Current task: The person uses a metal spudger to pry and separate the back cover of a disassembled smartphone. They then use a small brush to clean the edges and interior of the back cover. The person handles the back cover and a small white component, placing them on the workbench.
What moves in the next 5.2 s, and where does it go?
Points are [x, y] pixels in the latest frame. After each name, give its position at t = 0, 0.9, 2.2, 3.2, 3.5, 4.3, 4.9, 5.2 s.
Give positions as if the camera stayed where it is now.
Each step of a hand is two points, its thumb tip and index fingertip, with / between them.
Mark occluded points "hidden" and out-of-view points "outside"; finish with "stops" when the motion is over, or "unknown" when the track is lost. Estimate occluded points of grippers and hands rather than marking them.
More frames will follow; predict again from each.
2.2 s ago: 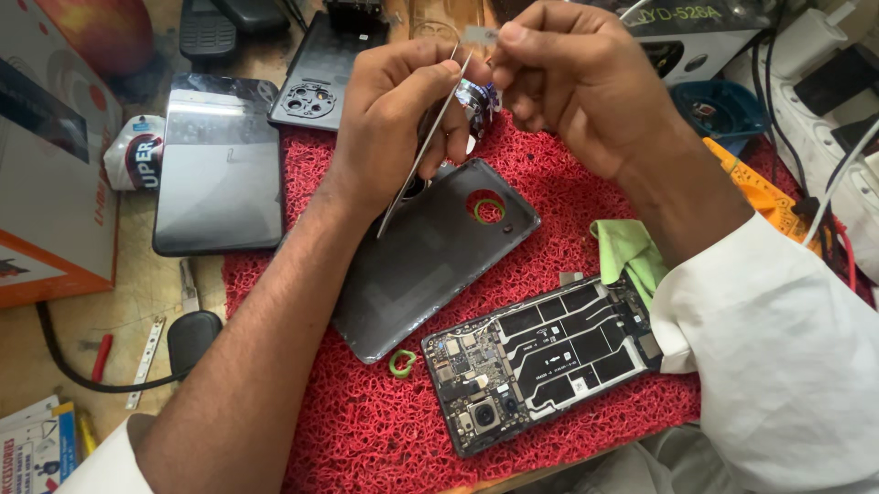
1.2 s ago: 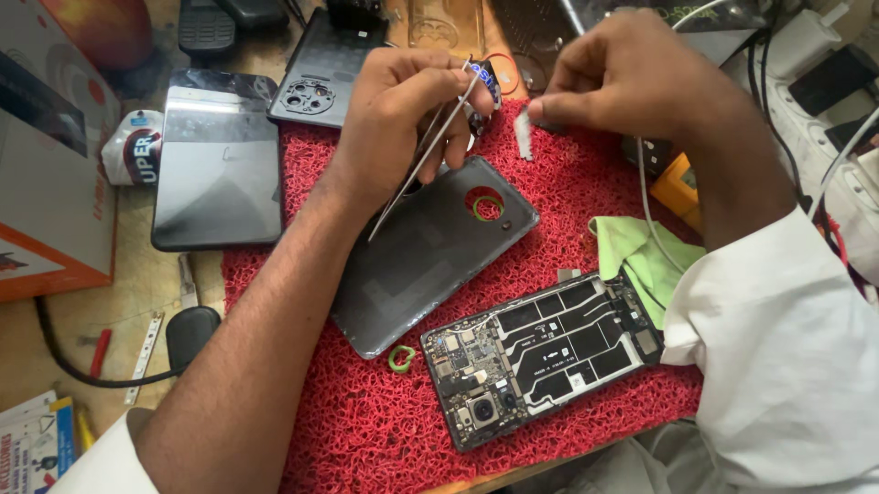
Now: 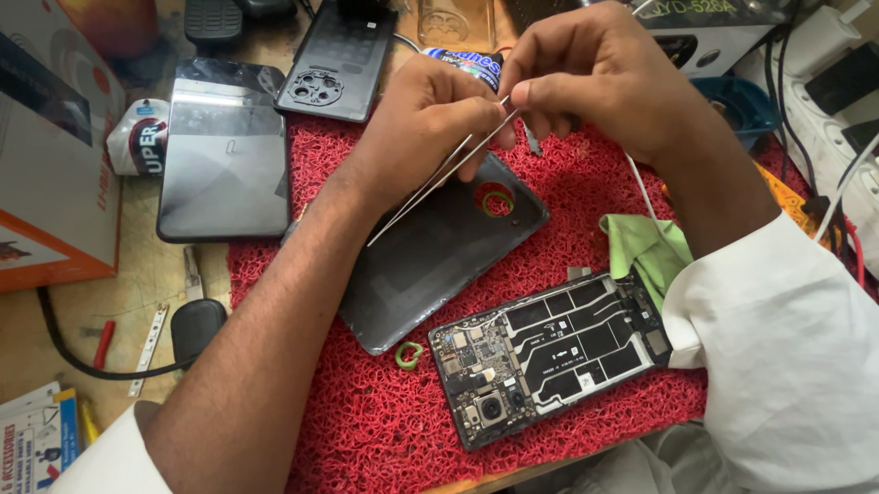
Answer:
dark grey phone back cover: [441, 254] [441, 254] [448, 250] [422, 4] outside outside outside outside
metal tweezers: [442, 174] [442, 165] [523, 106] [604, 25] [593, 2] [520, 96] [515, 82] [512, 74]
left hand: [499, 110]/[503, 141] [494, 98]/[504, 134] outside/[439, 21] [515, 111]/[513, 35] [486, 61]/[492, 4] [423, 12]/[458, 31] [451, 16]/[481, 50] [443, 37]/[470, 65]
right hand: [517, 95]/[512, 97] [541, 23]/[565, 58] [494, 163]/[501, 162] outside [536, 6]/[535, 18] [493, 53]/[490, 54] [500, 61]/[500, 46] [509, 65]/[508, 50]

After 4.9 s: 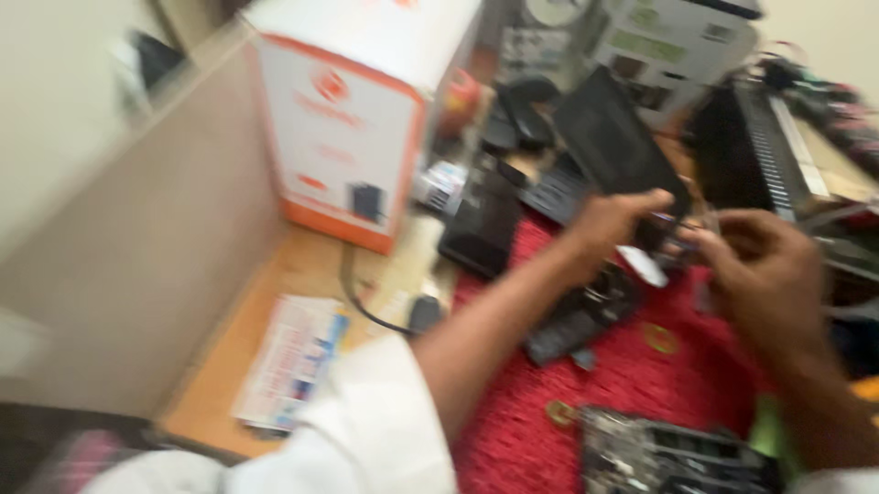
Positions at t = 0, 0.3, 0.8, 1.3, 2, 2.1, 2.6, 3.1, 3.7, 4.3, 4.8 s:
dark grey phone back cover: [618, 148] [620, 167] [619, 174] [615, 178] [610, 172] [615, 171] [627, 177] [633, 182] [628, 172] [635, 174] [632, 178]
metal tweezers: [714, 256] [713, 250] [711, 241] [724, 229] [722, 244] [725, 248] [710, 255] [720, 264] stops
left hand: [668, 196]/[682, 224] [658, 207]/[669, 230] [649, 205]/[664, 233] [647, 199]/[668, 224] [630, 189]/[669, 193] [630, 184]/[671, 197] [604, 153]/[677, 204] [605, 155]/[683, 215] [602, 151]/[675, 196] [611, 154]/[683, 207] [606, 157]/[681, 210]
right hand: [704, 238]/[706, 228] [709, 243]/[709, 232] [703, 241]/[706, 227] [716, 237]/[717, 225] [724, 252]/[707, 228] [723, 254]/[702, 229] [712, 262]/[694, 248] [700, 274]/[695, 260] [699, 266]/[709, 251] [712, 264]/[709, 246] [712, 265]/[705, 251]

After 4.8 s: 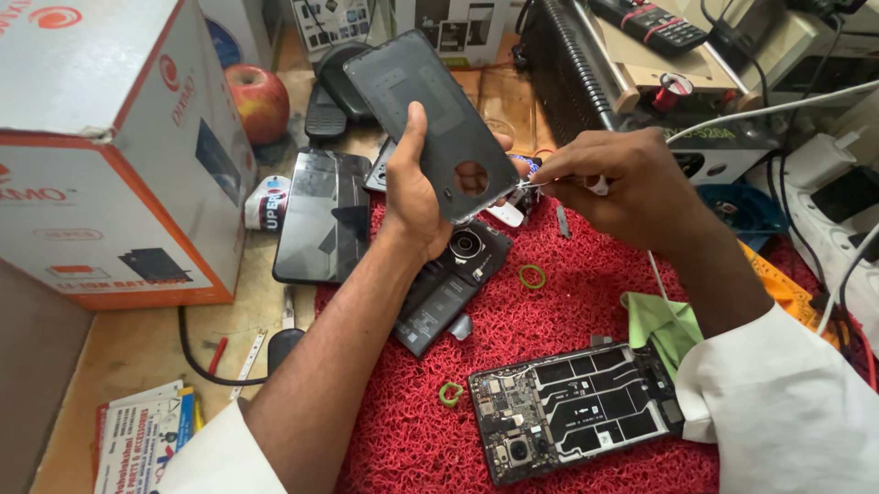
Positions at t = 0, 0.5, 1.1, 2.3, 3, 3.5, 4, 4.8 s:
dark grey phone back cover: [431, 123] [437, 130] [441, 131] [443, 116] [472, 114] [479, 120] [484, 121] [486, 124]
metal tweezers: [552, 182] [555, 190] [552, 194] [560, 178] [557, 191] [556, 197] [554, 201] [547, 204]
left hand: [407, 105]/[504, 140] [411, 104]/[506, 145] [421, 110]/[505, 150] [501, 169]/[494, 149] [512, 187]/[501, 168] [516, 194]/[506, 175] [513, 192]/[503, 178] [509, 193]/[496, 179]
right hand: [543, 190]/[532, 179] [543, 199]/[534, 184] [551, 196]/[534, 187] [552, 186]/[550, 172] [548, 202]/[549, 189] [556, 204]/[551, 190] [551, 212]/[541, 199] [545, 214]/[537, 202]

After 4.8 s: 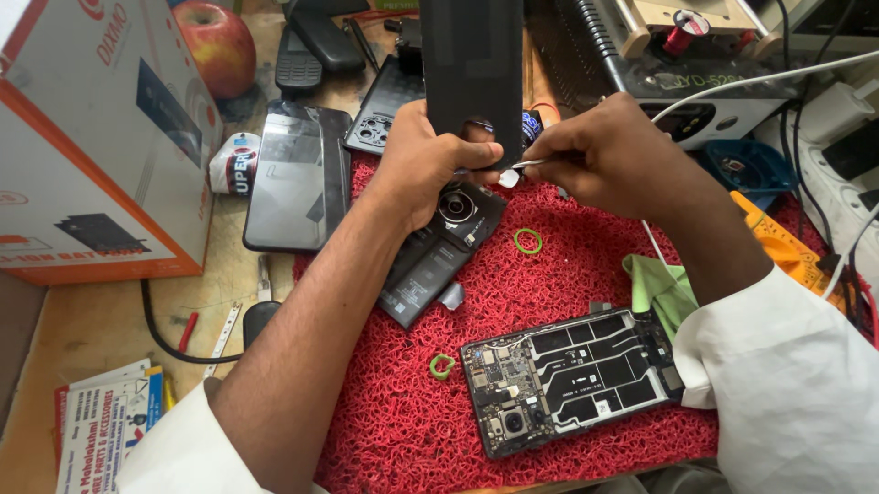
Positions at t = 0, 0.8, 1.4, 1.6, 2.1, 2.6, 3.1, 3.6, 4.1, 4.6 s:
dark grey phone back cover: [472, 71] [468, 71] [449, 68] [442, 62] [433, 56] [431, 55] [426, 51] [424, 54] stops
metal tweezers: [538, 162] [534, 159] [540, 142] [545, 131] [538, 124] [536, 117] [532, 108] [533, 109] [531, 115] [534, 105]
left hand: [498, 150]/[483, 135] [494, 143]/[479, 125] [491, 127]/[478, 116] [488, 120]/[475, 112] [485, 112]/[470, 103] [483, 104]/[471, 100] [478, 94]/[471, 91] [480, 96]/[473, 91] [480, 94]/[474, 94] [474, 91]/[472, 88]
right hand: [537, 173]/[528, 160] [523, 172]/[526, 159] [533, 153]/[545, 136] [528, 140]/[532, 117] [527, 127]/[520, 124] [527, 117]/[521, 108] [528, 111]/[528, 99] [531, 111]/[527, 102] [518, 124]/[528, 112] [523, 111]/[519, 87]

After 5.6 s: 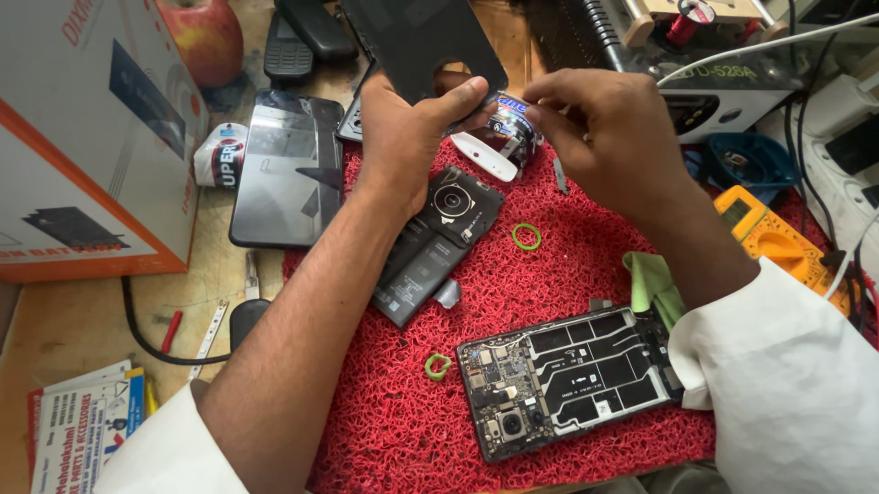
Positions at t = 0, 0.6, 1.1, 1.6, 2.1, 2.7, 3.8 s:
dark grey phone back cover: [423, 41] [436, 46] [437, 50] [439, 51] [443, 50] [444, 47] [462, 34]
metal tweezers: [530, 106] [527, 107] [527, 112] [526, 108] [526, 113] [525, 110] [536, 135]
left hand: [479, 83]/[471, 81] [487, 91]/[478, 86] [489, 94]/[481, 91] [488, 93]/[481, 90] [490, 95]/[480, 86] [493, 93]/[482, 87] [511, 109]/[503, 101]
right hand: [529, 110]/[528, 94] [527, 110]/[530, 110] [528, 114]/[532, 115] [529, 112]/[530, 110] [524, 116]/[525, 117] [533, 113]/[542, 111] [531, 143]/[542, 129]

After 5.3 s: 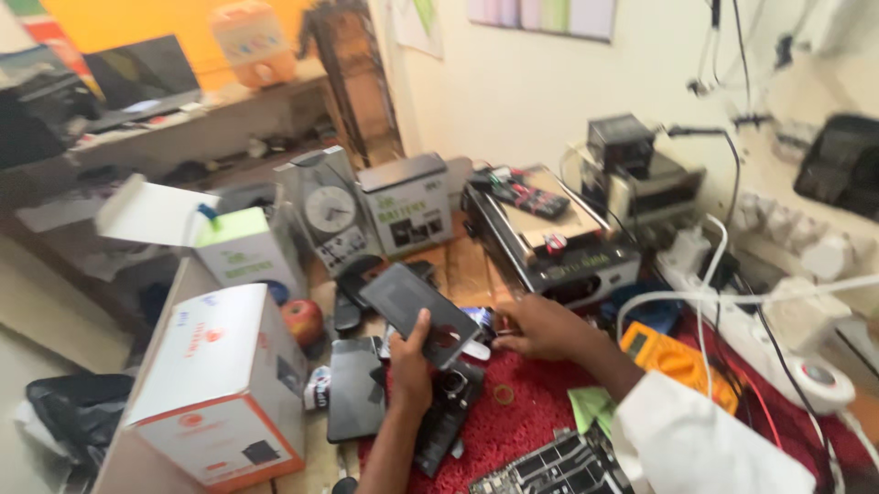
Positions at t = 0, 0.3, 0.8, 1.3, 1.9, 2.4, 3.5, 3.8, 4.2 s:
dark grey phone back cover: [419, 313] [415, 322] [444, 331] [482, 343] [474, 354] [471, 363] [455, 324] [449, 321] [443, 318]
metal tweezers: hidden hidden hidden hidden [485, 306] [465, 302] [492, 320] [484, 354] [482, 350]
small grey metal blade: hidden hidden hidden hidden hidden [450, 313] [474, 276] [470, 291] [464, 310]
left hand: [425, 313]/[436, 318] [419, 318]/[436, 325] [450, 335]/[463, 345] [467, 332]/[452, 356] [469, 335]/[468, 335] [447, 323]/[453, 332] [493, 339]/[488, 304] [471, 326]/[476, 318] [472, 325]/[483, 321]
right hand: [498, 348]/[501, 329] [504, 353]/[508, 331] [506, 351]/[508, 336] [517, 323]/[515, 319] [483, 318]/[475, 300] [467, 303]/[466, 301] [491, 276]/[486, 279] [498, 276]/[495, 269] [477, 303]/[472, 297]

